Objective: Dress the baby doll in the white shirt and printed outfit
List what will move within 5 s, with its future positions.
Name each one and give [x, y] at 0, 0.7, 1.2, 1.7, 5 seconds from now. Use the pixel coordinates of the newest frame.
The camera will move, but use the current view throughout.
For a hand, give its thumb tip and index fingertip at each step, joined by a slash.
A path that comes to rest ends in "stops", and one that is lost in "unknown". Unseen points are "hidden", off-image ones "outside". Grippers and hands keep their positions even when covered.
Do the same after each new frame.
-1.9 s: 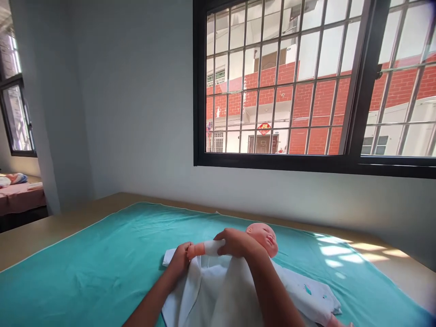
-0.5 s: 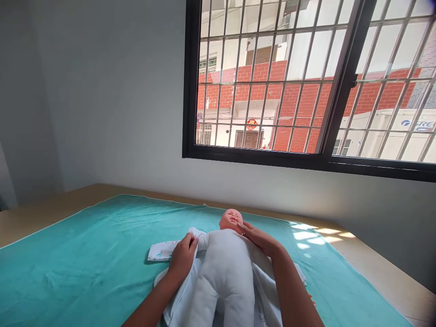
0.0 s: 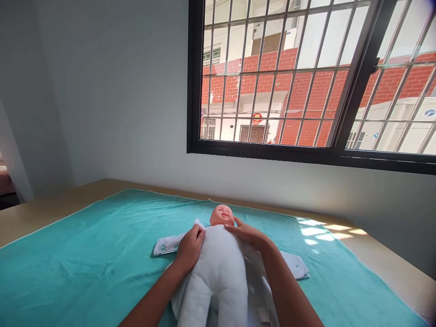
baby doll: [219, 255] [218, 256] [217, 252] [218, 254] [207, 261]
white long-sleeved baby shirt: [219, 265] [217, 266] [217, 259] [216, 262] [235, 261]
left hand: [203, 231]/[202, 238] [202, 230]/[198, 238] [189, 236]/[189, 235] [187, 234]/[183, 245] [234, 235]/[233, 233]
right hand: [226, 226]/[227, 217] [226, 227]/[223, 220] [227, 227]/[223, 227] [230, 229]/[229, 225] [223, 304]/[223, 295]

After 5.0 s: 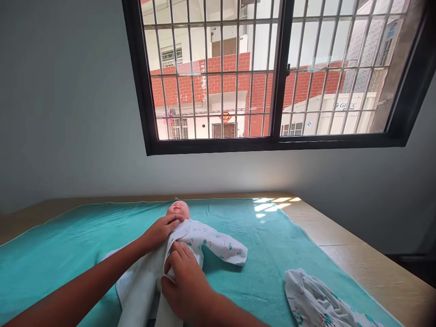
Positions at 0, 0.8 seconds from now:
white long-sleeved baby shirt: [183, 243] [175, 251]
left hand: [183, 222]/[186, 221] [125, 274]/[129, 267]
right hand: [167, 282]/[164, 274] [199, 321]/[190, 300]

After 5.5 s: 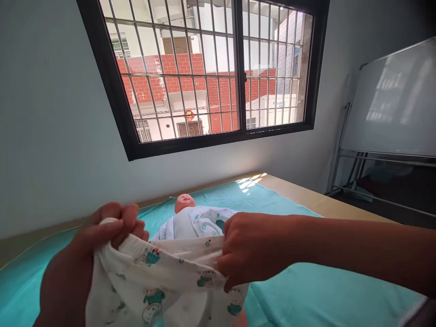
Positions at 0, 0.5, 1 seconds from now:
printed baby pants: [167, 283] [194, 266] [177, 254]
right hand: [223, 291]/[232, 271] [180, 207]/[182, 223] [201, 223]/[186, 239]

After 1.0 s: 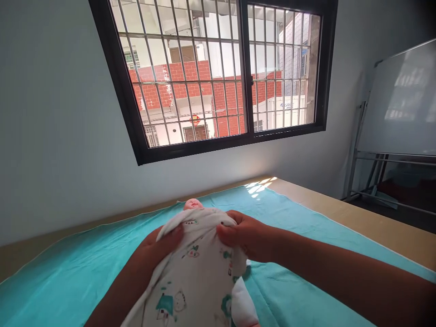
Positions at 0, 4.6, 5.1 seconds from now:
baby doll: [193, 205] [196, 242] [195, 239]
printed baby pants: [191, 268] [261, 305] [242, 295]
right hand: [216, 235]/[199, 250] [262, 290]/[268, 285] [269, 293]/[264, 279]

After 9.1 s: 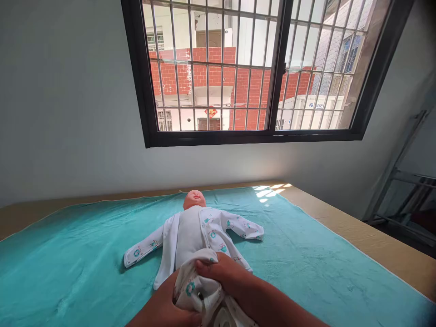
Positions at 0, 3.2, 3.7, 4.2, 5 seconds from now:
baby doll: [189, 236] [202, 237] stops
printed baby pants: [204, 292] hidden hidden outside outside
right hand: [196, 268]/[188, 274] [204, 233]/[202, 224] [191, 261]/[186, 256] [218, 296]/[219, 303] [230, 280]/[228, 281]

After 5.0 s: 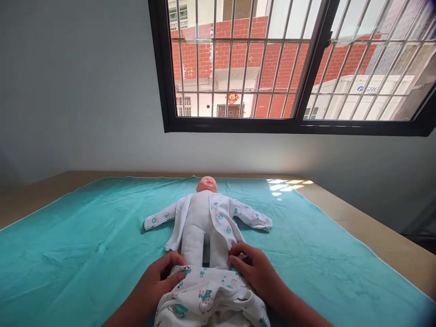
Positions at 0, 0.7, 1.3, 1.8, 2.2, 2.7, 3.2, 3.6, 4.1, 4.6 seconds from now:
white long-sleeved baby shirt: [218, 216] [221, 215] [233, 224] [231, 216] [235, 221] [236, 222] [237, 216] stops
printed baby pants: [210, 300] [212, 285] [212, 285] [212, 285] [212, 285] [212, 285] [212, 292] [208, 290] [208, 289] [208, 279]
left hand: [187, 270]/[181, 272] [174, 246]/[171, 238] [173, 246]/[174, 240] [180, 218]/[176, 221] [164, 211]/[162, 216] [161, 220]/[165, 217] [175, 282]/[177, 276] [181, 248]/[180, 252] [185, 243]/[192, 214] [180, 238]/[191, 217]
right hand: [230, 257]/[228, 258] [242, 239]/[241, 231] [273, 231]/[269, 225] [243, 226]/[236, 228] [261, 211]/[256, 204] [254, 215]/[248, 213] [227, 268]/[235, 274] [230, 278]/[232, 279] [237, 271]/[235, 271] [246, 281]/[238, 269]

